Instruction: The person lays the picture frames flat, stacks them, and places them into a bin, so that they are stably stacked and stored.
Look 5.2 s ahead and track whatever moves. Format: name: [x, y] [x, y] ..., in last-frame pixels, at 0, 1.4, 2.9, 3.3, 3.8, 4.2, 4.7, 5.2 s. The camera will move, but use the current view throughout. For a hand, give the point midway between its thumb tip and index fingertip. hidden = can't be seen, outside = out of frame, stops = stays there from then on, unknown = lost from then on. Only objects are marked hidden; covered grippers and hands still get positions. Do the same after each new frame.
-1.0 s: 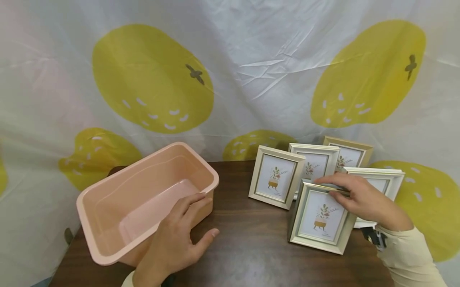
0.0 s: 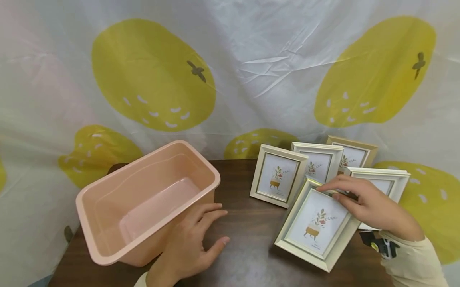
champagne-gold picture frame: [318, 224] [283, 222] [269, 222] [265, 227] [258, 234] [255, 238] [254, 248] [253, 249]
left hand: [231, 219] [257, 209] [235, 211] [228, 214] [225, 220] [222, 222] [224, 228] [225, 229]
right hand: [323, 191] [311, 195] [299, 195] [293, 198] [285, 207] [281, 215] [280, 229] [279, 232]

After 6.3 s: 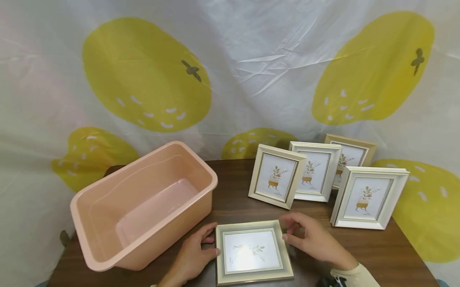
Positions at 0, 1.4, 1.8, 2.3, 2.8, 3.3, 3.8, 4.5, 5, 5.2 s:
white picture frame with gold trim: [369, 197] [369, 197] [368, 197] [367, 199] [364, 202] [361, 204] [365, 209] [347, 216] [322, 225] [314, 230]
left hand: [222, 231] [223, 235] [224, 235] [224, 235] [223, 233] [222, 233] [220, 230] [226, 227] [244, 220] [249, 219]
right hand: [279, 223] [366, 170] [368, 173] [361, 181] [366, 180] [364, 180] [374, 183] [365, 193] [343, 204] [334, 208]

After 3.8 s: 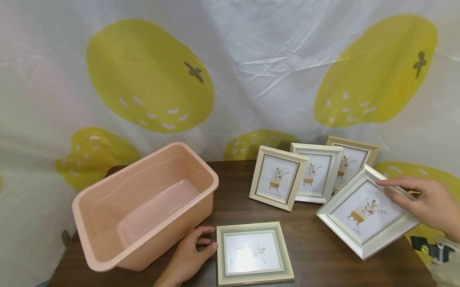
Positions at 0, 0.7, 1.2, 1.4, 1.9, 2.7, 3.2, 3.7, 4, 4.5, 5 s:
white picture frame with gold trim: [367, 211] [349, 218] [323, 227] [315, 232] [293, 243] [293, 227] [286, 227] [275, 233] [267, 235] [264, 239] [259, 247]
left hand: [221, 232] [227, 228] [245, 221] [251, 221] [255, 221] [253, 222] [246, 224] [236, 224] [231, 222] [227, 221] [225, 223]
right hand: [376, 185] [367, 195] [345, 206] [336, 210] [319, 218] [321, 202] [317, 202] [302, 206] [297, 210] [291, 216] [286, 226]

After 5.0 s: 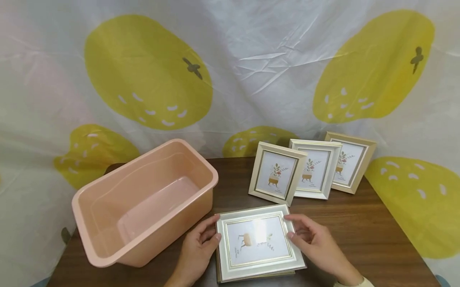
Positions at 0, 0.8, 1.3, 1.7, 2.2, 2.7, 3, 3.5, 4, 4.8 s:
right hand: [285, 222] [280, 230] [280, 231] [284, 224] [291, 197] [290, 167] [287, 153] [282, 150] [277, 155] [278, 161]

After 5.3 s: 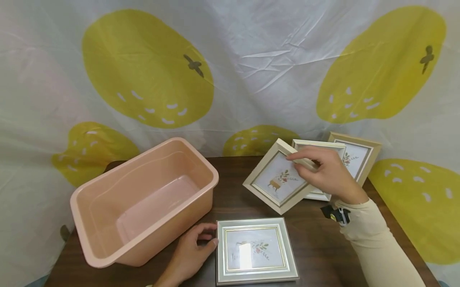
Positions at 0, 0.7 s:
cream wooden picture frame: [280, 177] [274, 195]
left hand: [222, 228] [229, 207]
right hand: [291, 161] [297, 180]

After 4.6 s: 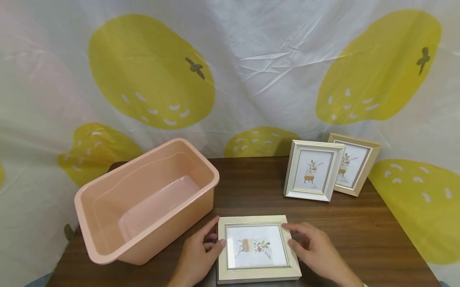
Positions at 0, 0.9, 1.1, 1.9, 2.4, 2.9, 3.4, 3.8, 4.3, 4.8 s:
white picture frame with gold trim: [314, 171] [314, 171] [314, 171] [312, 170] [311, 170] [310, 178] [307, 183] [305, 177] [306, 172] [299, 187]
right hand: [284, 229] [299, 194] [305, 179] [310, 143] [305, 152] [308, 156] [307, 159] [314, 158] [327, 159] [325, 174]

